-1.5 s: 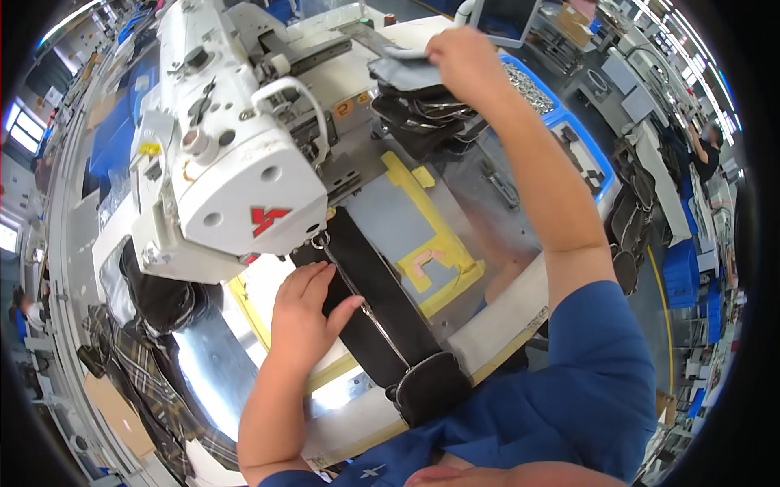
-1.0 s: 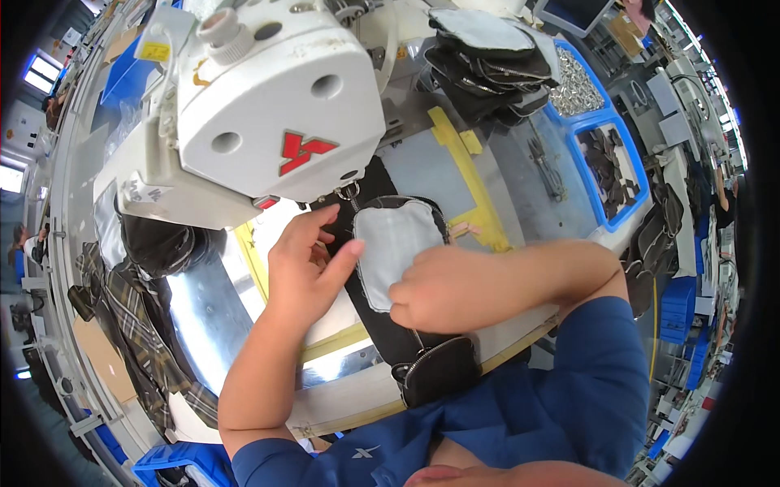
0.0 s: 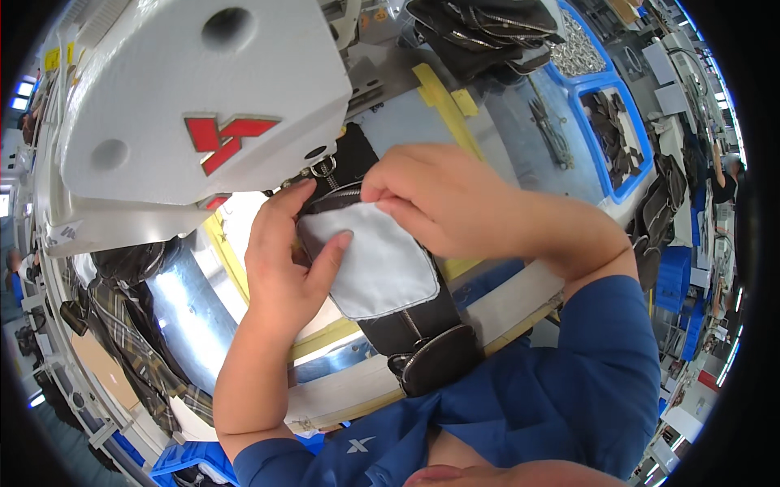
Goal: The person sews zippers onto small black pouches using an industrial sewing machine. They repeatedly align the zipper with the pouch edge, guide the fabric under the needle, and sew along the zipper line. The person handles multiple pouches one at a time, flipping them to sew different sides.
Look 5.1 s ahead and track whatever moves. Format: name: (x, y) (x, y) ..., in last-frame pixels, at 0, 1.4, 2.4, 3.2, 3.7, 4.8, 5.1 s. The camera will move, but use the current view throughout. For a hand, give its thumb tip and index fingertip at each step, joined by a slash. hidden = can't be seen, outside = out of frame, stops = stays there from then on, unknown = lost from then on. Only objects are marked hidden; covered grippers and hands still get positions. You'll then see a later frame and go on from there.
black zippered bag panel with attached pouch: (405, 326) (405, 326) (405, 326) (394, 292) (398, 280) stops
small black pouch with gray lining: (372, 258) (378, 282) (380, 287) (346, 232) (327, 233) (336, 218) (344, 215)
left hand: (335, 231)/(309, 188) (341, 250)/(332, 238) (339, 250)/(334, 243) (288, 182)/(275, 167) (275, 183)/(261, 170) (290, 178)/(272, 160) (293, 181)/(278, 163)
right hand: (387, 207)/(376, 197) (370, 234)/(362, 226) (367, 239)/(373, 235) (337, 154)/(352, 148) (324, 153)/(339, 148) (333, 144)/(350, 138) (341, 142)/(361, 137)

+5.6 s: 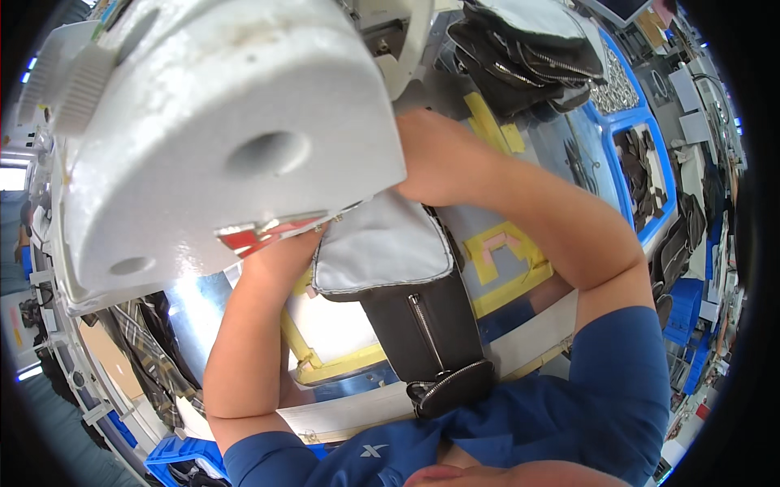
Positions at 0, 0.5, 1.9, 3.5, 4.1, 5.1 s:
black zippered bag panel with attached pouch: (417, 312) (417, 305) (408, 321) (404, 317) (414, 318) (535, 432)
small black pouch with gray lining: (380, 241) (386, 232) (382, 242) (375, 225) (380, 223) (412, 211)
left hand: (322, 212)/(313, 193) (327, 207)/(319, 184) (342, 296)/(379, 234) (366, 306)/(381, 245) (377, 299)/(392, 244) (267, 259)/(265, 221)
right hand: (379, 169)/(392, 162) (386, 170)/(402, 165) (365, 179)/(377, 167) (379, 171)/(383, 166) (392, 166)/(393, 159) (525, 263)/(528, 218)

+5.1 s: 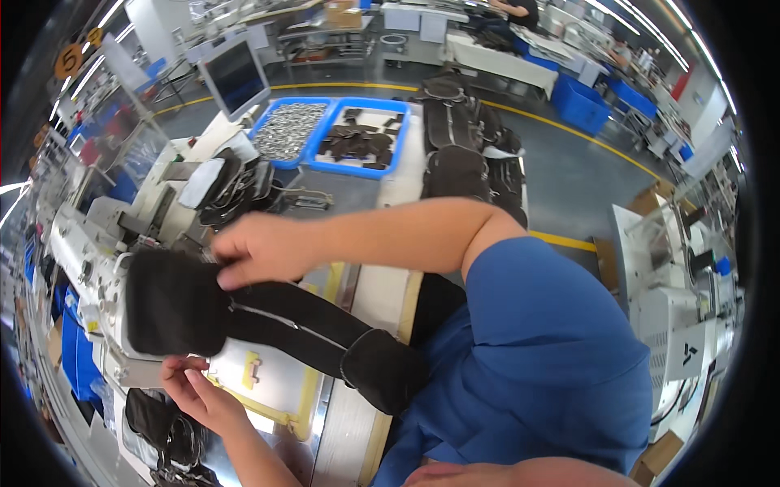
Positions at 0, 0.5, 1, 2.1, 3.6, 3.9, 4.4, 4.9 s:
black zippered bag panel with attached pouch: (299, 326) (395, 84) (466, 98) hidden hidden hidden hidden hidden
black zipper panel with plaid lining: hidden hidden hidden outside (229, 370) (212, 356) (215, 340) (244, 338)
left hand: (189, 365)/(179, 352) (257, 333)/(249, 325) (262, 340)/(251, 332) outside (258, 355)/(244, 342) (276, 360)/(255, 344) (283, 361)/(271, 352) (303, 368)/(289, 361)
right hand: (226, 284)/(228, 270) outside outside (282, 329)/(274, 323) (264, 336)/(266, 345) (221, 318)/(226, 330) (237, 336)/(239, 338) (266, 351)/(250, 342)

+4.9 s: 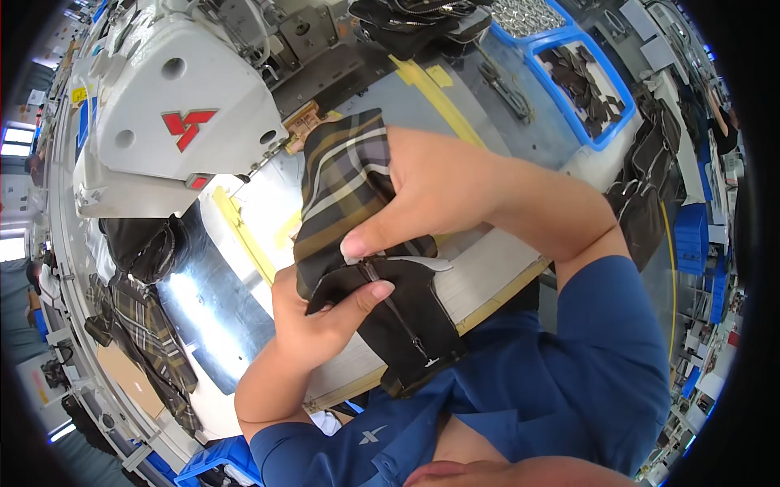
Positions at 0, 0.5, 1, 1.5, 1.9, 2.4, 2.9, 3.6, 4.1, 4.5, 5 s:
black zipper panel with plaid lining: (375, 268) (353, 260) (349, 258) (346, 282) (353, 295) (364, 326) (346, 309) (335, 300) (338, 301) (344, 298) (364, 316)
left hand: (377, 287)/(366, 266) (342, 303)/(345, 303) (352, 307)/(369, 299) (324, 303)/(331, 302) (329, 323)/(339, 329) (330, 326)/(342, 331) (337, 331)/(309, 328) (326, 330)/(317, 326) (319, 322)/(318, 329) (351, 340)/(329, 324) (345, 299)/(332, 285)
right hand: (356, 250)/(335, 213) (356, 279)/(321, 234) (350, 277)/(317, 229) (354, 272)/(309, 207) (360, 259)/(347, 252) (379, 306)/(352, 291) (373, 294)/(360, 282) (375, 317)/(367, 309) (374, 321)/(368, 314) (381, 317)/(371, 307) (372, 294)/(354, 282)

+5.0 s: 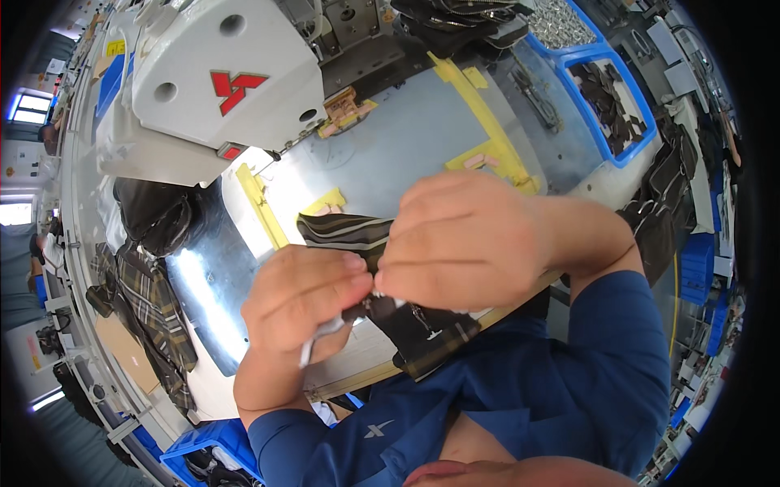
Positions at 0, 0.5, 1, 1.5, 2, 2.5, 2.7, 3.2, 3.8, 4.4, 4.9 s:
black zipper panel with plaid lining: (390, 304) (402, 233) (409, 219) (409, 222) (412, 224) (410, 223) (410, 224) (410, 241) (405, 231) (409, 223) (404, 220)
small dark fabric tab: hidden hidden hidden hidden hidden hidden hidden hidden hidden (519, 33) (363, 117)
left hand: (369, 287)/(360, 271) (356, 189)/(321, 156) (395, 207)/(357, 146) (397, 206)/(362, 150) (395, 207)/(363, 155) (392, 208)/(359, 153) (391, 207)/(357, 155) (387, 211)/(355, 153) (389, 203)/(359, 146) (390, 200)/(358, 146) (396, 211)/(371, 158)
right hand: (401, 282)/(385, 268) (368, 134)/(381, 120) (374, 128)/(377, 106) (383, 178)/(368, 148) (385, 183)/(367, 149) (383, 184)/(368, 150) (383, 186)/(369, 154) (380, 190)/(369, 157) (577, 55)/(584, 53) (532, 59)/(536, 56) (372, 117)/(374, 114)

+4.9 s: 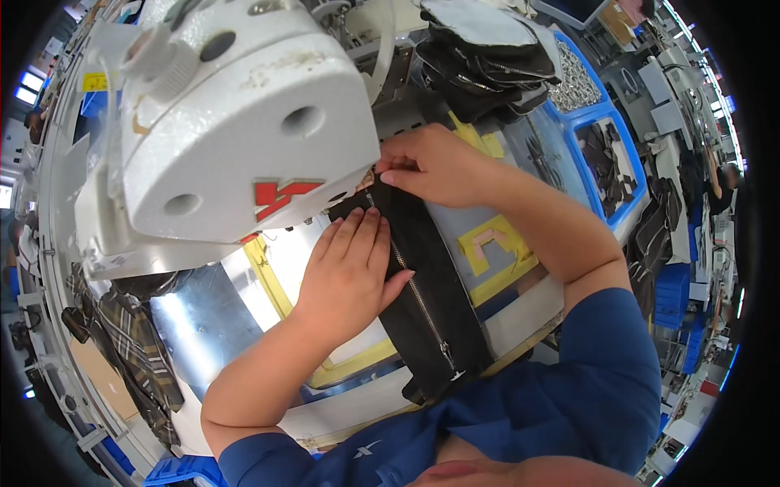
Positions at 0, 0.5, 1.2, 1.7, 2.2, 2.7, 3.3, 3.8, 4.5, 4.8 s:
black zipper panel with plaid lining: (412, 286) (419, 291) (421, 292) (418, 289) (416, 289) (408, 291) (397, 299) (399, 298) (406, 295) (409, 286)
left hand: (402, 274)/(383, 220) (404, 279)/(388, 235) (408, 285)/(395, 239) (398, 272)/(375, 219) (390, 272)/(370, 217) (394, 272)/(358, 213) (389, 274)/(346, 215) (389, 277)/(348, 216) (384, 285)/(355, 214) (390, 283)/(362, 212)
right hand: (389, 177)/(388, 171) (391, 202)/(382, 189) (396, 217)/(382, 204) (393, 217)/(377, 202) (399, 225)/(392, 214) (394, 216)/(382, 205) (379, 214)/(374, 211) (386, 215)/(369, 207) (390, 220)/(380, 213) (474, 167)/(468, 159)

